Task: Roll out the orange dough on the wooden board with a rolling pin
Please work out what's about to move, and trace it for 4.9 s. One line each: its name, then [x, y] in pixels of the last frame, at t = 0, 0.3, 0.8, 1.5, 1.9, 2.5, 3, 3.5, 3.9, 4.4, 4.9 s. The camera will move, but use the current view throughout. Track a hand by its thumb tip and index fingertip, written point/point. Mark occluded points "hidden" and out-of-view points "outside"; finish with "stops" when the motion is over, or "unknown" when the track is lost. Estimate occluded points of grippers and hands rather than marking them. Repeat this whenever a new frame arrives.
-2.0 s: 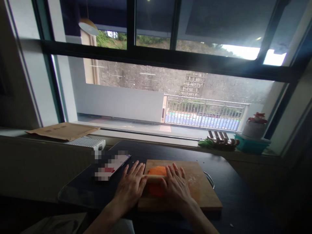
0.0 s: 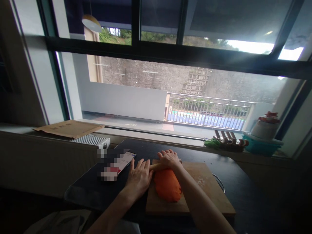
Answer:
wooden rolling pin: [157, 166] [162, 179] [164, 165] [159, 177] [166, 184] [160, 181] [175, 186] [175, 186] [175, 187] [184, 188] [176, 190]
left hand: [151, 169]/[151, 162] [157, 194]/[160, 178] [163, 156]/[161, 154] [147, 187]/[153, 176] [162, 200]/[168, 185] [156, 198]/[161, 184] [175, 205]/[176, 190] [179, 210]/[179, 192] [178, 212]/[178, 193] [191, 217]/[187, 196] [177, 213]/[175, 199]
right hand: [159, 154]/[160, 155] [171, 176]/[172, 168] [169, 155]/[170, 158] [163, 159]/[165, 157] [165, 163]/[164, 162] [153, 157]/[154, 158] [173, 165]/[170, 161] [171, 167]/[168, 163] [169, 165]/[165, 163] [181, 169]/[176, 165] [168, 164]/[165, 165]

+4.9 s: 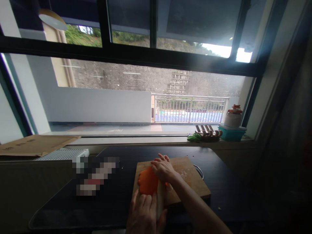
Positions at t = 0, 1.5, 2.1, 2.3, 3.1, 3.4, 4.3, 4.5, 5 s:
wooden rolling pin: [161, 188] [156, 166] [156, 171] [156, 165] [156, 165] [156, 165] [155, 166] [155, 173] [154, 164]
left hand: [162, 209]/[160, 196] [151, 157]/[149, 158] [149, 164]/[148, 162] [152, 156]/[149, 157] [150, 160]/[150, 159] [151, 159]/[150, 159] [149, 161]/[149, 158] [146, 170]/[147, 164] [149, 158]/[148, 157]
right hand: [152, 165]/[150, 166] [159, 153]/[160, 154] [158, 161]/[159, 162] [159, 151]/[161, 153] [159, 155]/[160, 156] [159, 155]/[160, 157] [158, 157]/[160, 160] [158, 169]/[158, 165] [157, 155]/[158, 158]

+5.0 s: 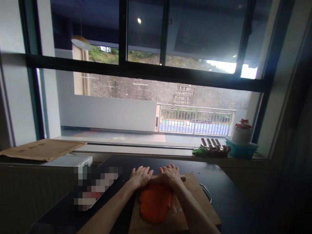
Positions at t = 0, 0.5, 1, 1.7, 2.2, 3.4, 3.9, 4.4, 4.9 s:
wooden rolling pin: [157, 179] [158, 186] [158, 183] [157, 179] [161, 189] [165, 179] [164, 192] [167, 182] [166, 186]
left hand: [152, 171]/[151, 169] [152, 181]/[151, 174] [153, 177]/[151, 174] [153, 172]/[152, 171] [152, 191]/[152, 178] [160, 170]/[161, 167] [155, 193]/[157, 178] [163, 172]/[162, 168] [159, 182]/[160, 173]
right hand: [160, 168]/[162, 172] [160, 182]/[162, 178] [161, 178]/[161, 178] [160, 170]/[161, 174] [167, 202]/[168, 187] [170, 177]/[172, 174] [168, 210]/[172, 191] [171, 181]/[174, 176] [169, 195]/[173, 182]

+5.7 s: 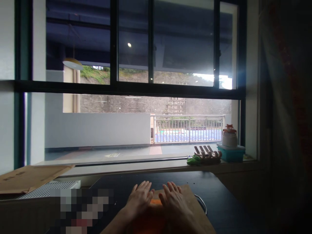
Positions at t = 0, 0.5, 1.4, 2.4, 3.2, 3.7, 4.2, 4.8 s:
wooden rolling pin: [157, 194] [156, 222] [154, 232] [150, 224] [155, 228] [142, 217] [156, 226] [145, 222]
left hand: [152, 194]/[152, 188] [149, 210]/[147, 199] [143, 232]/[145, 210] [141, 229]/[141, 210] outside/[152, 221] outside/[141, 218] unknown
right hand: [163, 196]/[163, 189] [154, 226]/[158, 208] outside/[157, 223] [152, 217]/[156, 204] [161, 212]/[161, 200] [139, 195]/[143, 195] [156, 208]/[158, 198] [140, 202]/[141, 196]

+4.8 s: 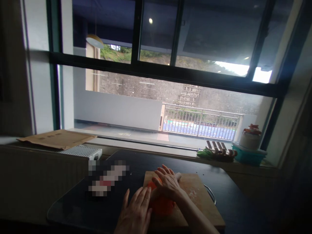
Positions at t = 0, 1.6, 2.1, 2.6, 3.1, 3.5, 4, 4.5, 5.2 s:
wooden rolling pin: [156, 194] [154, 191] [144, 186] [152, 191] [144, 186] [155, 198] [142, 189] [146, 196] [149, 200]
left hand: [146, 208]/[152, 191] [142, 203]/[149, 191] [135, 194]/[137, 186] [141, 198]/[146, 189] [132, 193]/[136, 185] [142, 207]/[149, 196] [132, 198]/[135, 191] [137, 207]/[141, 199] [143, 209]/[148, 201]
right hand: [152, 177]/[153, 172] [154, 173]/[152, 175] [141, 166]/[144, 169] [154, 176]/[152, 176] [142, 167]/[146, 164] [161, 185]/[160, 176] [137, 169]/[141, 163] [143, 178]/[143, 171] [151, 182]/[149, 175]

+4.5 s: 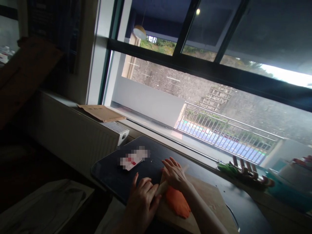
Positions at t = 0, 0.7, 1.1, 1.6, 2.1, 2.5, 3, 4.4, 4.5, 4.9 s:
wooden rolling pin: [164, 186] [167, 191] [161, 184] [177, 193] [175, 175] [179, 175] [178, 180] [177, 182] [176, 183] [173, 186]
left hand: [158, 193]/[162, 187] [164, 197]/[170, 192] [154, 190]/[157, 188] [168, 198]/[173, 191] [168, 163]/[168, 163] [177, 167]/[175, 167] [177, 172]/[175, 169] unknown
right hand: [163, 168]/[162, 161] [170, 175]/[167, 167] [155, 163]/[157, 155] [191, 189]/[186, 186] [182, 171]/[183, 167] [184, 171]/[183, 172] [184, 180]/[183, 176] [182, 183]/[185, 177] [181, 185]/[184, 179] [173, 191]/[179, 180]

